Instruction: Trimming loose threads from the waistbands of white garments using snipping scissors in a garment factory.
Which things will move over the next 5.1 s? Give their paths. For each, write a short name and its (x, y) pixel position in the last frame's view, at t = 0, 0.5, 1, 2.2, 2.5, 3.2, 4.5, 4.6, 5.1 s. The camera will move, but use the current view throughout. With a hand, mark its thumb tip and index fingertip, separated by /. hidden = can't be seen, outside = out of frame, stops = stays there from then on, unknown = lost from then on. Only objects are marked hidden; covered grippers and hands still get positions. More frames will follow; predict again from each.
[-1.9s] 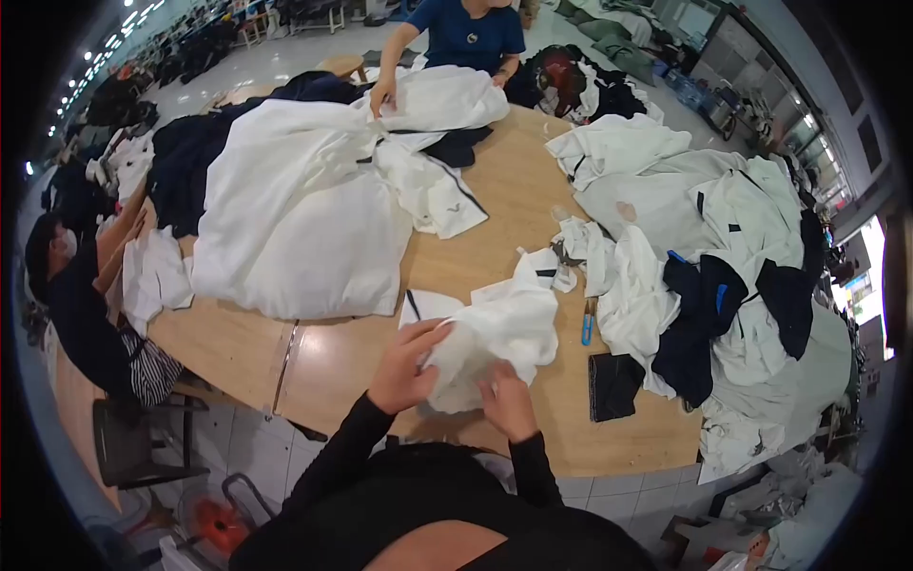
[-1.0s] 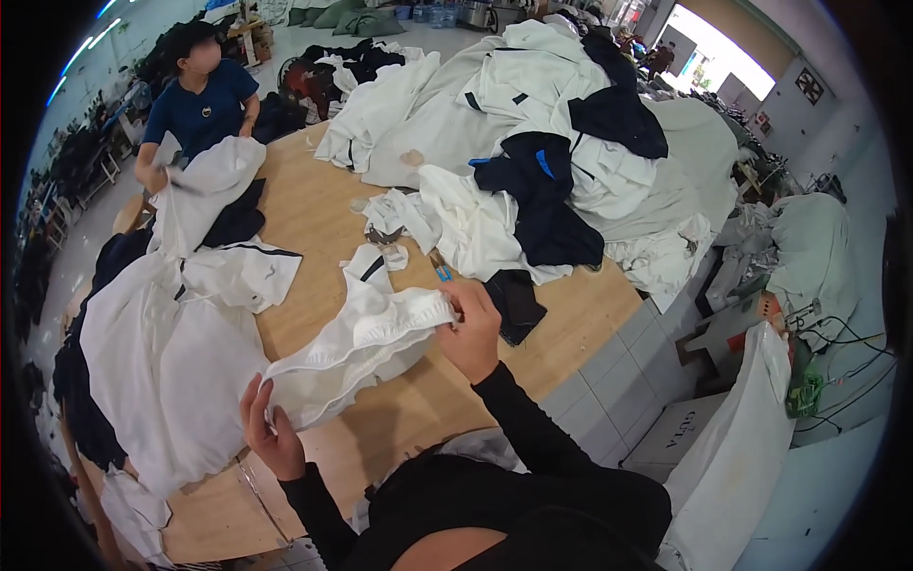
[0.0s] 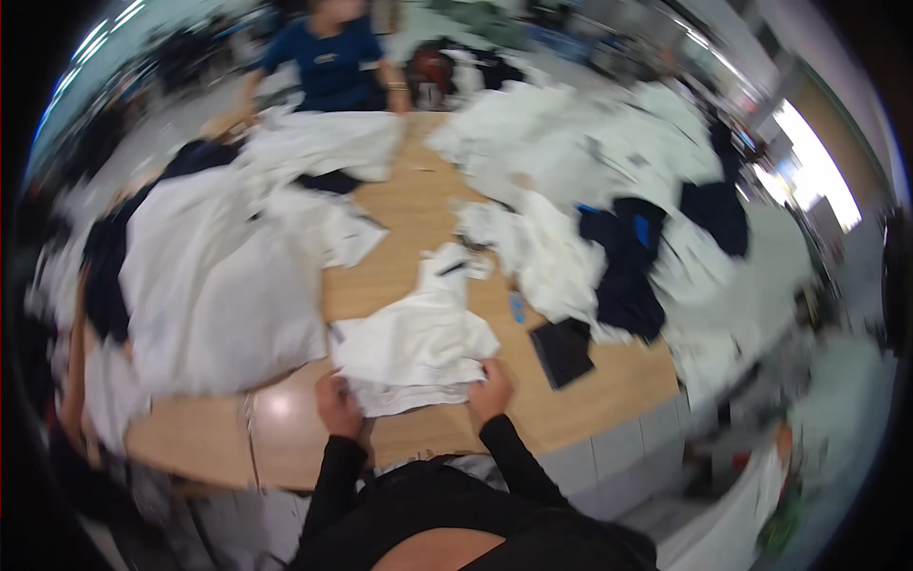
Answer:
left hand: (344, 396)/(344, 385) (347, 394)/(345, 382) (233, 196)/(150, 144) unknown

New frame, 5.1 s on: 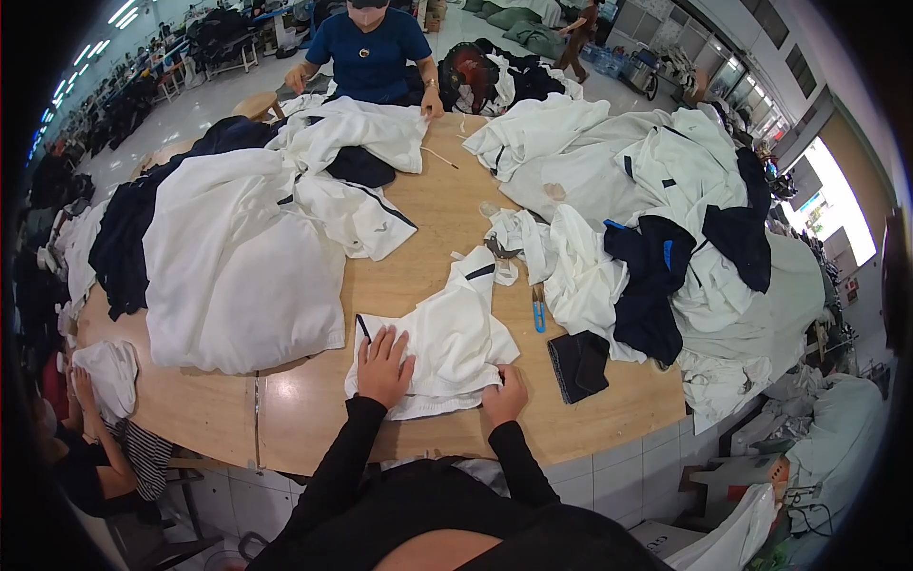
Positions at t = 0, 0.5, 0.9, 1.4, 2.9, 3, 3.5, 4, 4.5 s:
white shorts with navy trim: (439, 347) (434, 357) (425, 358) (413, 379) (418, 376) (418, 375) (418, 375) (426, 367) (424, 397)
left hand: (411, 360)/(405, 335) (381, 388)/(371, 370) (359, 398)/(347, 387) (302, 370)/(326, 363) (274, 379)/(304, 360) (276, 379)/(305, 360) (288, 374)/(310, 361) (446, 410)/(444, 391) (389, 398)/(397, 413)
right hand: (495, 378)/(498, 370) (493, 379)/(499, 370) (494, 389)/(500, 374) (556, 360)/(534, 355) (569, 362)/(538, 356) (569, 364)/(539, 355) (565, 367)/(540, 354) (507, 377)/(508, 348) (476, 398)/(474, 395)

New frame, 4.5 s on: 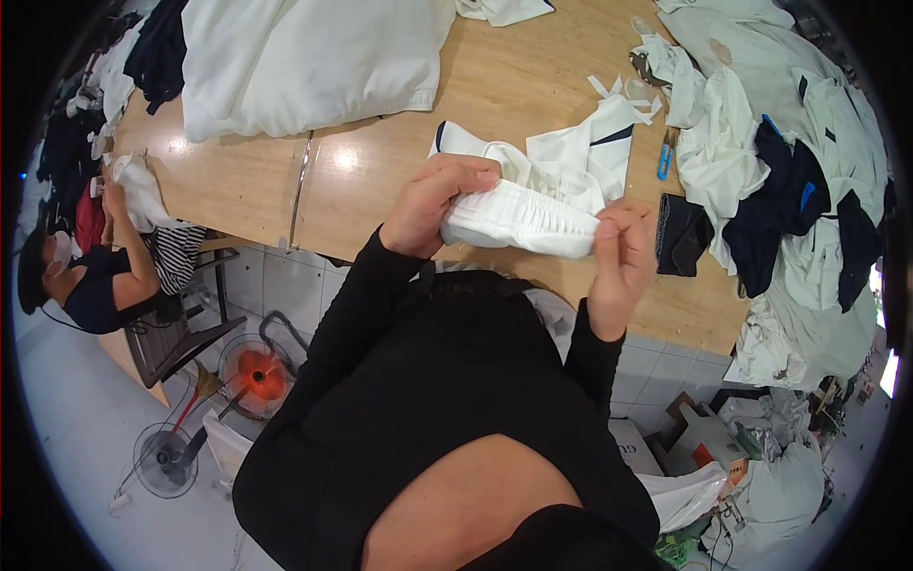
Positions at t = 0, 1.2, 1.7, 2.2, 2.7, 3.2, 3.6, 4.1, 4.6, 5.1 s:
white shorts with navy trim: (535, 193) (536, 214) (539, 209) (498, 205) (507, 219) (516, 226) (533, 217) (538, 225) stops
left hand: (489, 180)/(494, 203) (491, 248)/(493, 241) (498, 244)/(497, 237) (519, 248)/(524, 233) (527, 251)/(549, 228) (515, 235)/(532, 206) (519, 229)/(527, 227) (504, 232)/(508, 234) (503, 237)/(508, 239) (499, 241)/(504, 243)
right hand: (597, 219)/(596, 215) (633, 246)/(618, 246) (633, 240)/(618, 241) (575, 235)/(579, 232) (577, 231)/(607, 212) (596, 232)/(631, 227) (600, 233)/(638, 230) (590, 247)/(649, 255) (608, 252)/(659, 261) (607, 251)/(660, 261)

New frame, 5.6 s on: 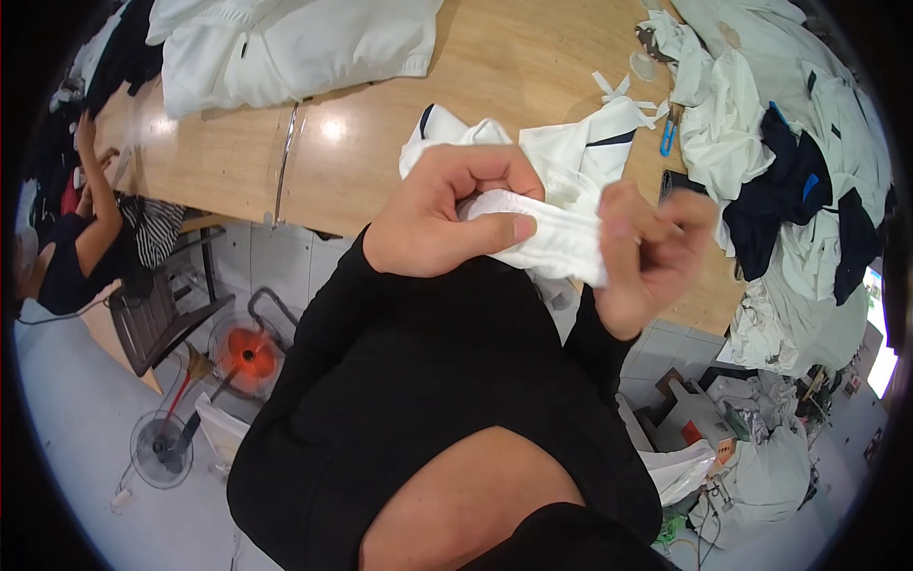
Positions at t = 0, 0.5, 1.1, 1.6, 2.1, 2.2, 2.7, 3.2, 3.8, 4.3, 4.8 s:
white shorts with navy trim: (549, 200) (578, 166) (430, 167) (443, 176) (441, 179) (445, 181) (436, 191) (440, 191) (420, 178) (421, 167) (423, 170)
small white fabric strip: hidden hidden (625, 111) (606, 116) (581, 124) (566, 121) (439, 119) (497, 119) (507, 141) (517, 147) (521, 142)
left hand: (526, 227)/(528, 221) (494, 211)/(511, 109) (283, 142)/(314, 126) (522, 162)/(525, 148) (485, 116)/(511, 126) (486, 112)/(521, 126) (464, 117)/(513, 120) (484, 125)/(482, 110) (514, 155)/(503, 159) (510, 195)/(492, 185) (491, 180)/(497, 173)
right hand: (599, 209)/(655, 203) (527, 224)/(545, 176) (594, 168)/(594, 165) (619, 118)/(620, 115) (629, 124)/(631, 122) (592, 123)/(592, 123) (525, 156)/(534, 102) (508, 183)/(511, 178) (521, 164)/(530, 163) (518, 157)/(518, 155) (514, 145)/(513, 148)

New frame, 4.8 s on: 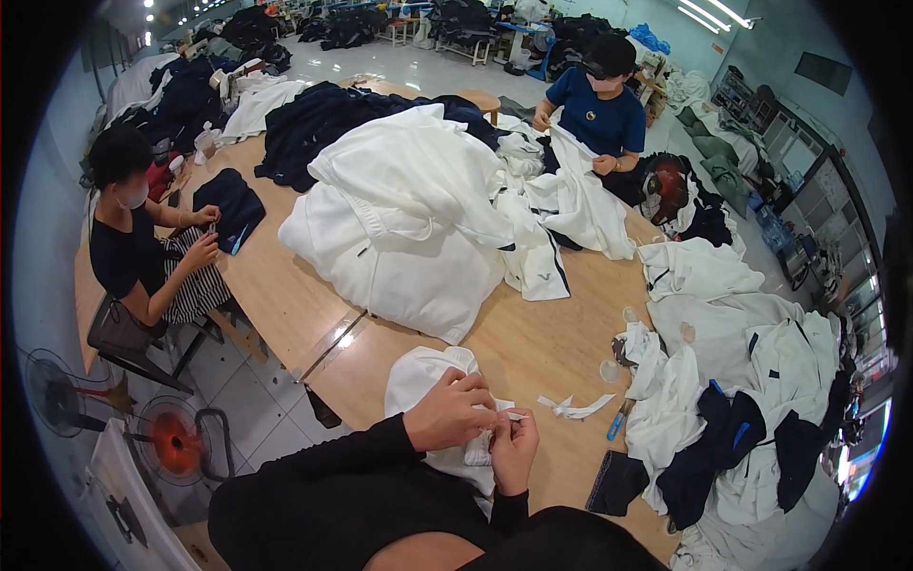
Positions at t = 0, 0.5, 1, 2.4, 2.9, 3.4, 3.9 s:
small white fabric strip: (508, 411) (498, 407) (499, 405) (494, 403) stops
left hand: (481, 428)/(487, 425) (483, 420)/(479, 414) (491, 409)/(482, 408) (483, 399)/(476, 395) (487, 402)/(480, 401) (460, 371)/(453, 374) (477, 381)/(472, 387)
right hand: (502, 413)/(501, 415) (499, 418)/(502, 414) (481, 421)/(493, 422) (492, 416)/(495, 410) (489, 415)/(494, 408) (491, 424)/(493, 423) (501, 418)/(489, 432)

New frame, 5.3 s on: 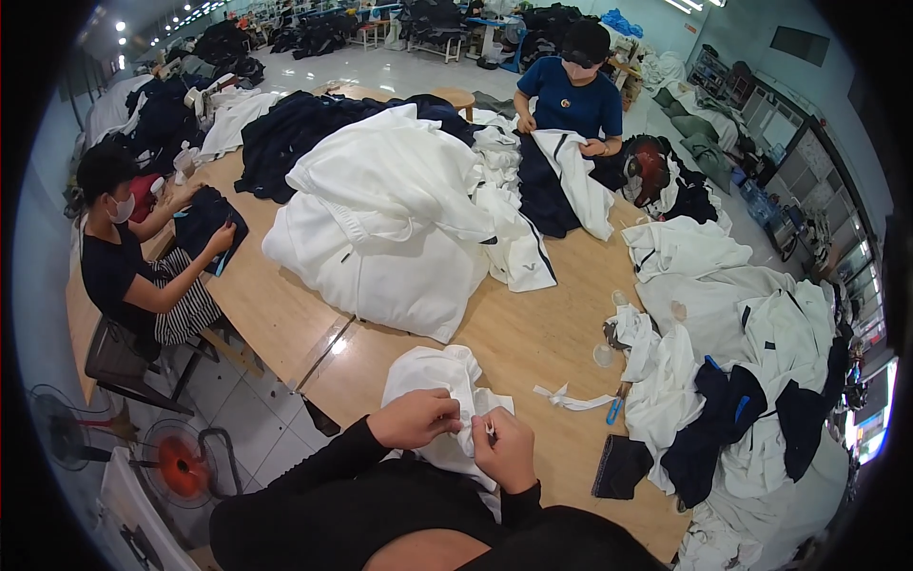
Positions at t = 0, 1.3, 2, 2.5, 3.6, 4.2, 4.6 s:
white shorts with navy trim: (448, 407) (454, 400) (468, 405) (471, 406) (477, 405) (477, 405) (467, 405)
small white fabric strip: (478, 424) (473, 429) (476, 415) (481, 403) (478, 393) (475, 399) hidden
left hand: (457, 423)/(451, 420) (478, 440)/(480, 447) (465, 425)/(465, 418) (463, 408)/(466, 402) (467, 396)/(466, 397) (469, 405)/(468, 401) (449, 382)/(447, 379)
right hand: (476, 417)/(485, 428) (476, 425)/(478, 424) (488, 392)/(489, 397) (499, 396)/(499, 401) (476, 419)/(488, 391) (483, 407)/(486, 403) (481, 413)/(498, 391)

